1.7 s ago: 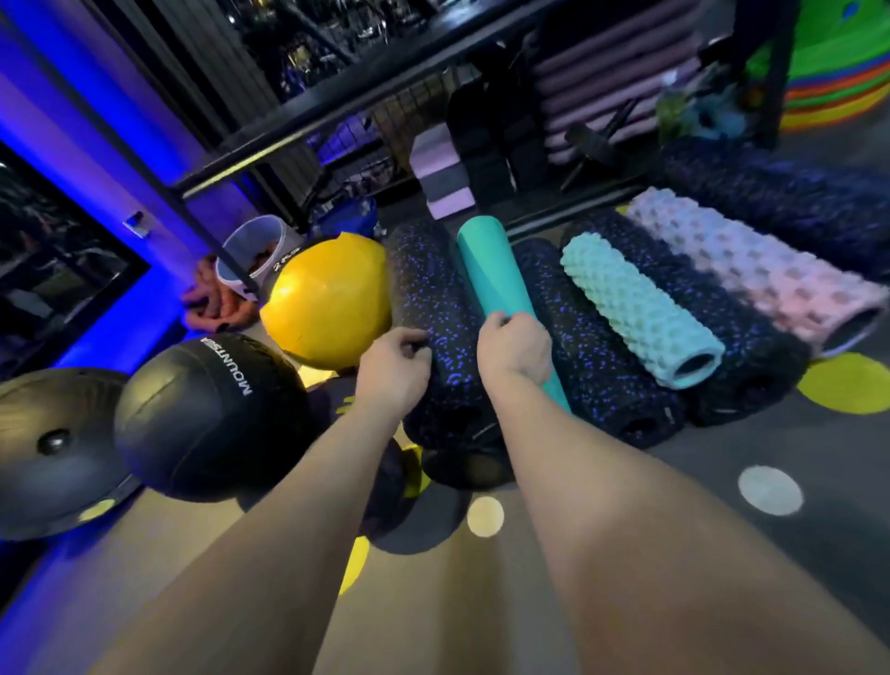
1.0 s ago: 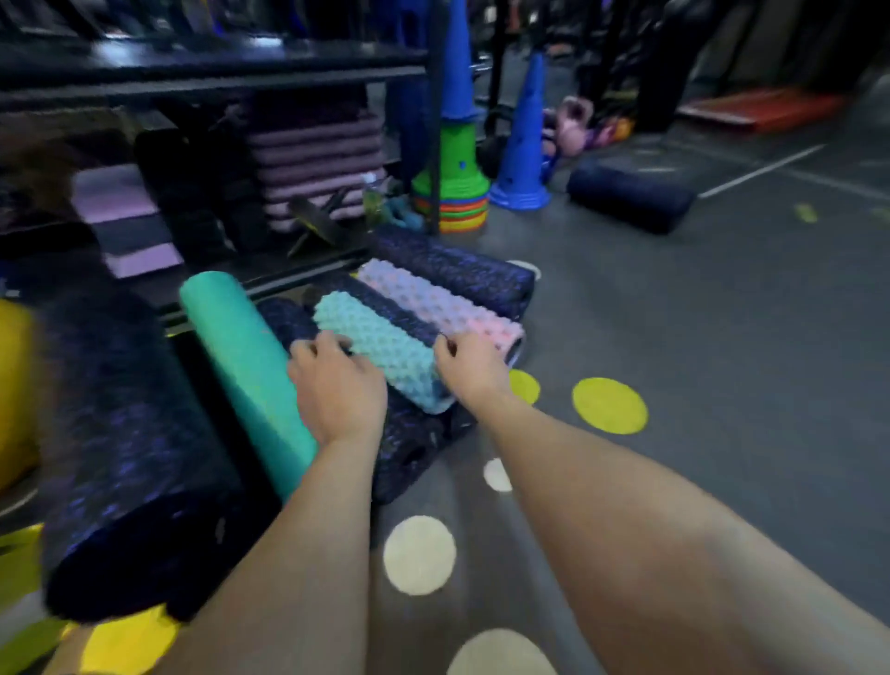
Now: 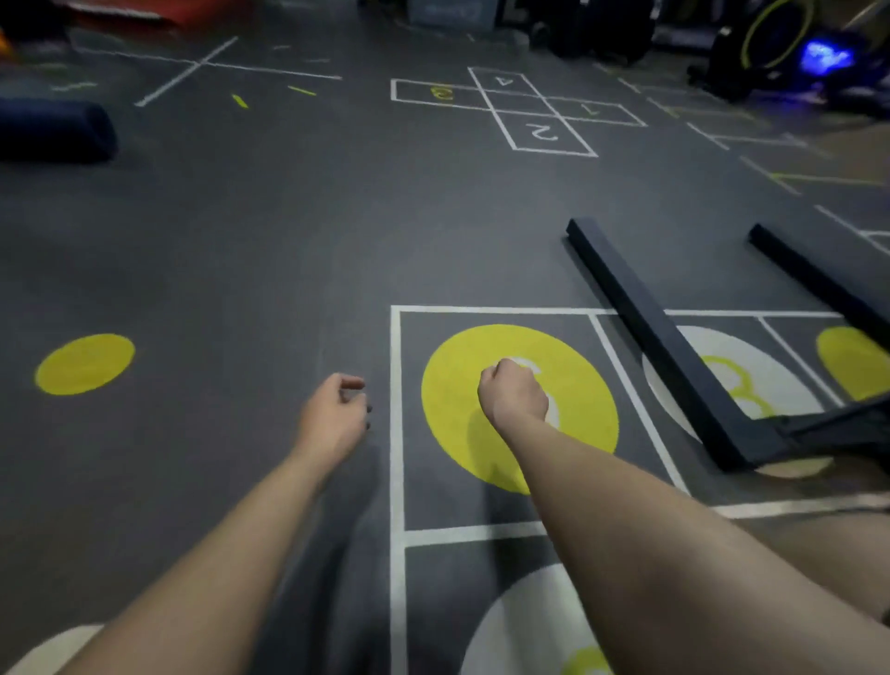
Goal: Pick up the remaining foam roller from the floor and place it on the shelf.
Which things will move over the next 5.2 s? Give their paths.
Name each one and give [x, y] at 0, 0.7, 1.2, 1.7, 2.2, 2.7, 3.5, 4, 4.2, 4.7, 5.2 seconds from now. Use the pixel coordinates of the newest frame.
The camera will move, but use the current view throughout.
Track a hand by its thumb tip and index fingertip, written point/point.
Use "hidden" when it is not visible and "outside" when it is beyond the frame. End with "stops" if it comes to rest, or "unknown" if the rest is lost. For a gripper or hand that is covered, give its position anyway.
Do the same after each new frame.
black foam roller with blue speckles: hidden [849, 673] [849, 673] [728, 616] [341, 271] outside outside outside outside outside outside
left hand: [356, 396]/[364, 387] [323, 438]/[337, 428] [676, 569]/[682, 563] [796, 565]/[708, 602] outside/[308, 74] unknown
right hand: [501, 368]/[495, 384] [377, 420]/[367, 439] outside [826, 631]/outside outside/[370, 14] outside outside outside outside outside outside

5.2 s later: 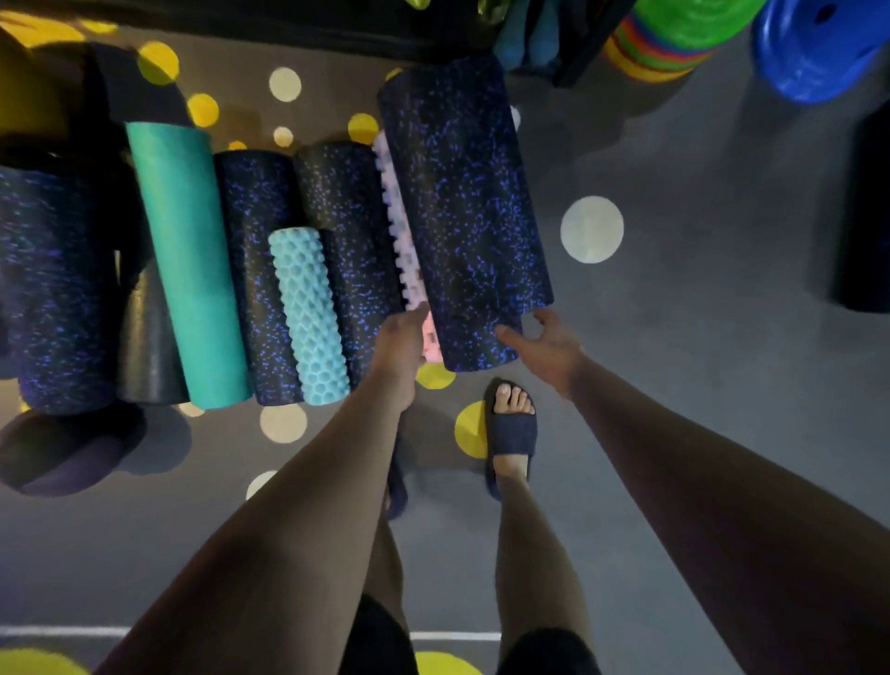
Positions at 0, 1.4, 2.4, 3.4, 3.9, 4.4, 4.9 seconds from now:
black foam roller with blue speckles: [448, 220] hidden outside outside stops
black foam roller with blue speckles: [869, 216] [869, 216] [869, 216] [869, 216] [869, 216] [882, 200] outside

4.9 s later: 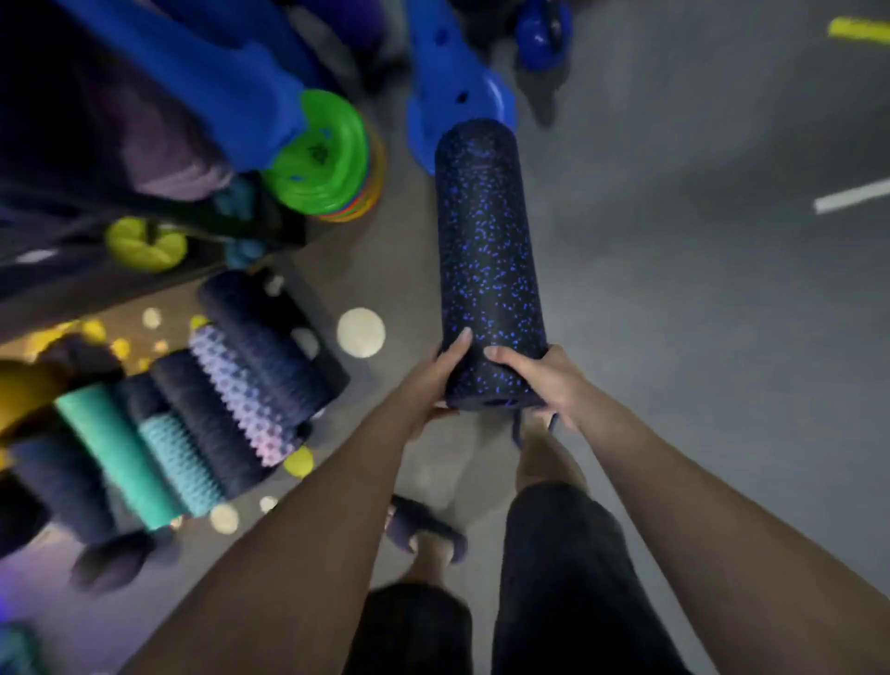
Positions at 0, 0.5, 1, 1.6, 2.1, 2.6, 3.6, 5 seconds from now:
black foam roller with blue speckles: [488, 264] outside outside outside outside outside outside outside
black foam roller with blue speckles: [264, 345] [264, 345] [264, 345] [264, 345] [264, 345] [264, 345] [264, 345] [82, 442]
left hand: [469, 333]/[471, 343] outside outside outside outside outside outside outside/[33, 476]
right hand: [481, 347]/[508, 355] outside outside outside outside outside outside outside/[51, 448]

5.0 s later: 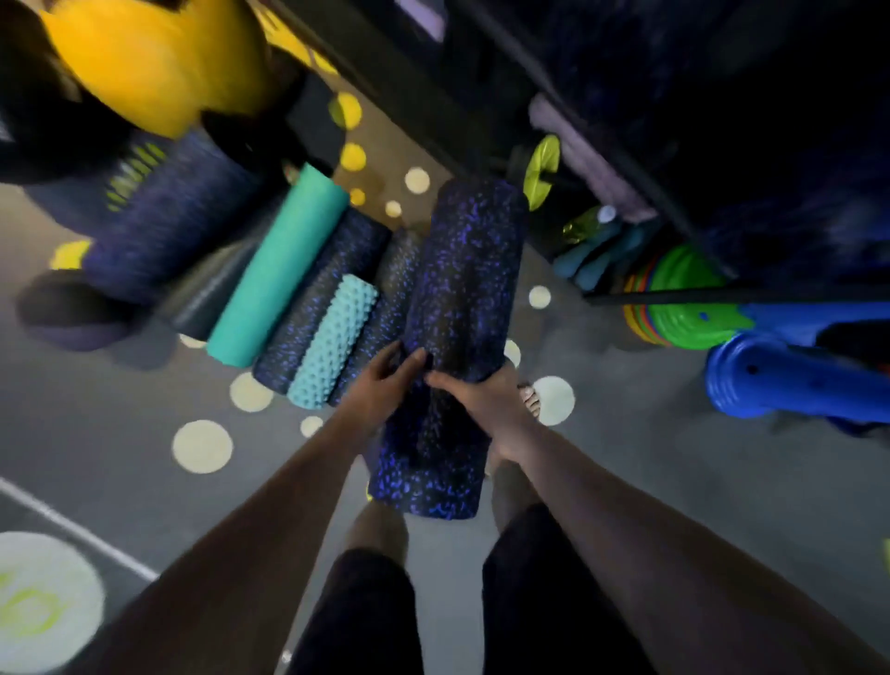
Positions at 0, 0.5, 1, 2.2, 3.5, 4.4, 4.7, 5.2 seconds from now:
black foam roller with blue speckles: [452, 348] [480, 88] [889, 58] outside hidden hidden hidden outside
small light blue knobby roller: [332, 341] [332, 341] [332, 341] [332, 341] [337, 332] [383, 324] [347, 307] hidden
pink and lilac textured roller: [420, 369] [420, 369] [420, 369] [420, 369] [420, 369] [472, 340] [477, 331] outside
left hand: [425, 353]/[406, 342] [300, 440]/[290, 277] outside [429, 266]/[414, 236] [308, 373]/[286, 360] [398, 324]/[365, 326] [372, 302]/[319, 304] unknown

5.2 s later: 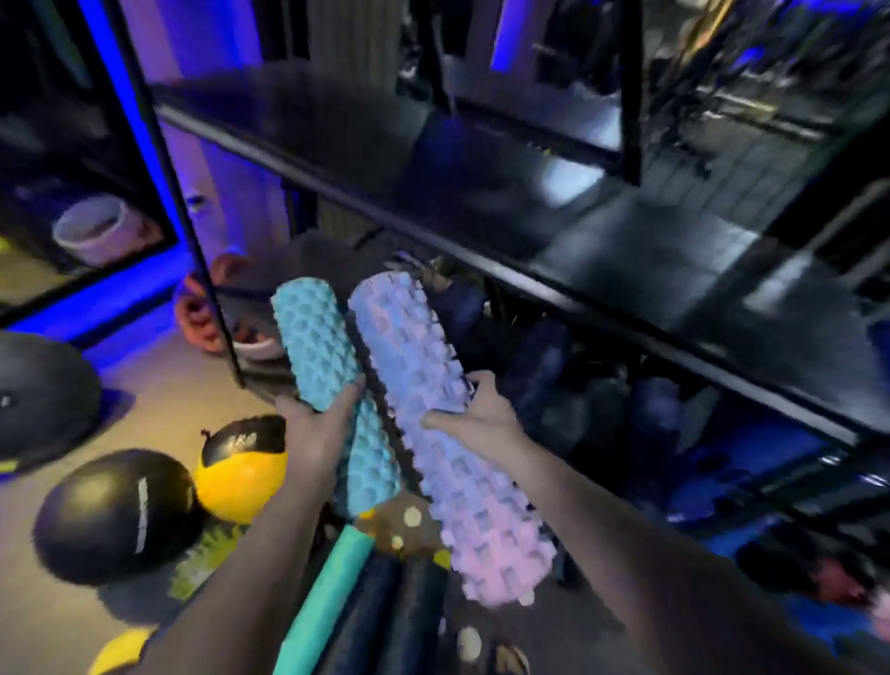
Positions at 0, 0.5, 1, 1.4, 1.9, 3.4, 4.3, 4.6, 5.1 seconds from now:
small light blue knobby roller: [337, 392] [538, 232] [696, 214] [702, 251] [678, 257] stops
pink and lilac textured roller: [445, 431] [647, 300] [798, 306] [766, 303] [769, 297] hidden hidden hidden hidden
smooth teal foam roller: [324, 601] [324, 601] [324, 601] [324, 601] [324, 601] [324, 601] [348, 570] [326, 551] [334, 431]
left hand: [361, 377]/[316, 398] [568, 211]/[509, 234] [750, 187]/[676, 190] [767, 236]/[689, 219] [693, 242]/[669, 241] [312, 644]/[307, 636] [339, 615]/[316, 588] [334, 554]/[318, 551] [309, 400]/[258, 384]
right hand: [426, 414]/[467, 383] [660, 251]/[684, 225] [825, 239]/[850, 254] [790, 236]/[828, 241] [795, 241]/[825, 237] [367, 660]/[387, 654] [366, 617]/[393, 607] [324, 599]/[345, 574] [319, 448]/[362, 396]

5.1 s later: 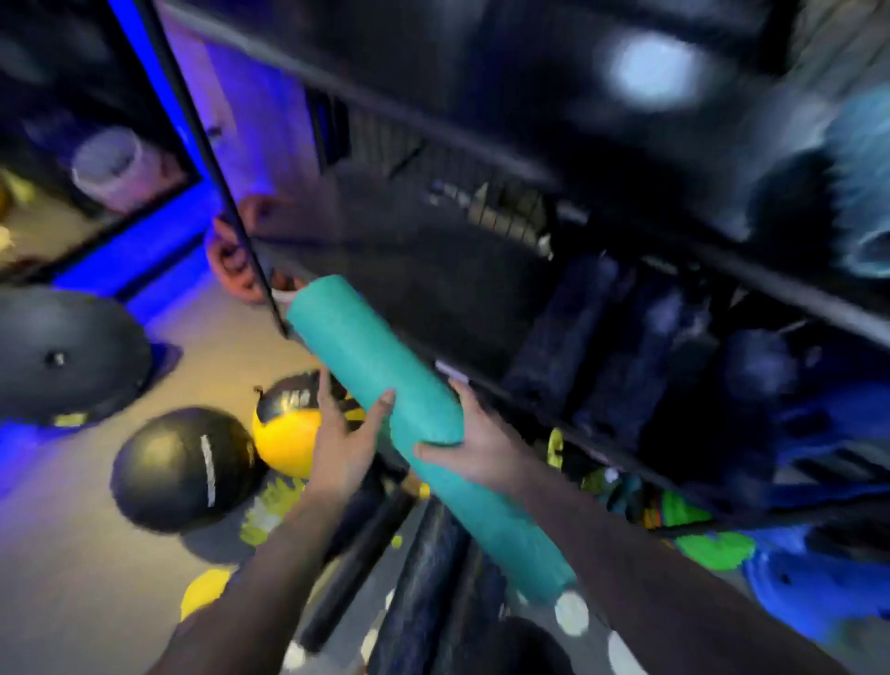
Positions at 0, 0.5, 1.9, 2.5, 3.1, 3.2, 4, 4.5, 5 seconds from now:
black foam roller with blue speckles: [417, 592] [417, 592] [417, 592] [417, 592] [421, 547] [420, 547] [440, 399] [497, 315] [495, 330]
small light blue knobby roller: [862, 181] [862, 181] outside hidden hidden hidden hidden hidden hidden
smooth teal foam roller: [424, 425] [789, 126] outside hidden hidden hidden hidden hidden hidden
left hand: [393, 391]/[327, 367] [762, 164]/[735, 157] outside/[848, 98] [389, 558]/[373, 553] [409, 533]/[396, 550] [406, 537]/[401, 551] [435, 446]/[407, 392] [492, 330]/[476, 297] [421, 451]/[418, 445]
right hand: [412, 450]/[448, 378] outside/[778, 65] outside [463, 563]/[481, 563] [411, 546]/[442, 562] [402, 550]/[441, 563] [441, 387]/[467, 390] [504, 327]/[514, 319] [479, 473]/[480, 475]

